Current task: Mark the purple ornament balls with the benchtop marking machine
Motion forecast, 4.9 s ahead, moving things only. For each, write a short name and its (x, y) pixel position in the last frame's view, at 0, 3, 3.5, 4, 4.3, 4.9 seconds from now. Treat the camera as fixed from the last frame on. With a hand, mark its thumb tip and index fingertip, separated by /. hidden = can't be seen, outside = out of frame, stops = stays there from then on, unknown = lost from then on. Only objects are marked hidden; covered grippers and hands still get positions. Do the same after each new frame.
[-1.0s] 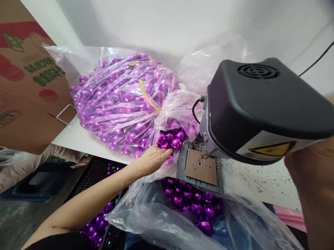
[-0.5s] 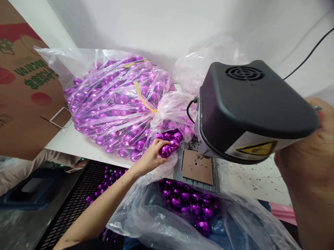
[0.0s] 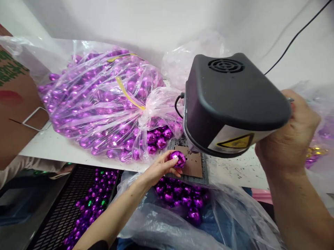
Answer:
shiny purple ornament ball: (178, 160) (190, 157) (184, 178) hidden hidden hidden
shiny purple ornament ball: (162, 142) (162, 142) (162, 142) (163, 140) (170, 147) (179, 155)
left hand: (179, 158)/(180, 155) (196, 165)/(194, 151) (189, 186)/(188, 164) (165, 143)/(162, 136) (167, 145)/(170, 139) (180, 156)/(179, 148)
right hand: (272, 94)/(255, 112) (219, 169)/(223, 178) unknown

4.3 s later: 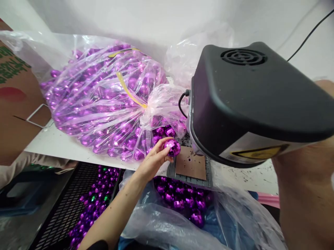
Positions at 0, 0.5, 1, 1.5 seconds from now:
shiny purple ornament ball: (173, 148) (182, 155) (189, 155) (192, 157)
left hand: (169, 146)/(173, 139) (183, 157)/(182, 148) (192, 162)/(189, 147) (192, 163)/(194, 151)
right hand: (293, 90)/(272, 104) (281, 88)/(277, 108) (284, 88)/(274, 109) (276, 95)/(268, 104)

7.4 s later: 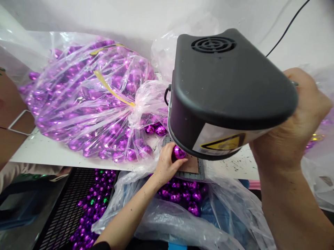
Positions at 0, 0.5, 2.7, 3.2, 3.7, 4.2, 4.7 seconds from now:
shiny purple ornament ball: (160, 129) (160, 129) (160, 129) (160, 129) (160, 129) (158, 133) (168, 153)
left hand: (184, 157)/(180, 145) (181, 155)/(178, 146) (190, 158)/(187, 147) (189, 159)/(186, 147) (177, 157)/(178, 143) (162, 137)/(159, 125) (161, 148)/(168, 145)

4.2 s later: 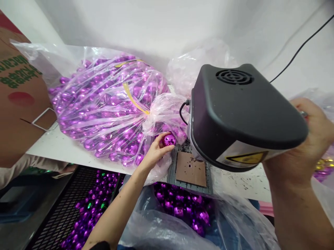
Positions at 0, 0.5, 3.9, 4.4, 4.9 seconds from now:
shiny purple ornament ball: (169, 141) (179, 161) (193, 164) (192, 167) hidden
left hand: (173, 145)/(171, 134) (173, 156)/(179, 154) (199, 171)/(196, 158) (198, 174)/(194, 160) (174, 160)/(178, 151)
right hand: (279, 105)/(266, 117) (277, 104)/(266, 118) (226, 178)/(229, 183) (309, 134)/(278, 133) unknown

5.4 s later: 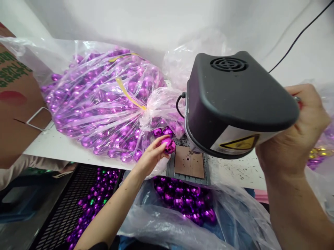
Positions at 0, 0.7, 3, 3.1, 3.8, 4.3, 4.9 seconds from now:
shiny purple ornament ball: (169, 146) (183, 154) (191, 157) (191, 157) (191, 157) (191, 157) hidden
red machine lever handle: hidden hidden hidden (262, 185) (252, 186) hidden hidden
left hand: (167, 144)/(169, 135) (187, 158)/(184, 148) (198, 165)/(195, 151) (197, 165)/(194, 151) (197, 164)/(194, 152) (197, 164)/(195, 152) (181, 165)/(183, 151)

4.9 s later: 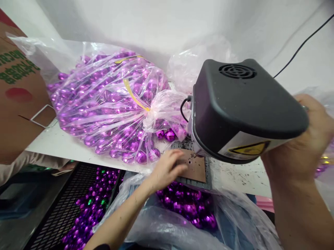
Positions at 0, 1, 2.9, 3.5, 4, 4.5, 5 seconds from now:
shiny purple ornament ball: (170, 135) (187, 155) (192, 162) (191, 162) (191, 183) hidden hidden
shiny purple ornament ball: (160, 134) (160, 134) (160, 134) (160, 134) (160, 134) (171, 144) (182, 154)
left hand: (184, 168)/(186, 154) (192, 159)/(190, 150) (198, 167)/(195, 159) (200, 166)/(196, 157) (201, 194)/(196, 167) (162, 144)/(166, 139) (185, 154)/(185, 151)
right hand: (277, 103)/(265, 117) (278, 97)/(270, 113) unknown

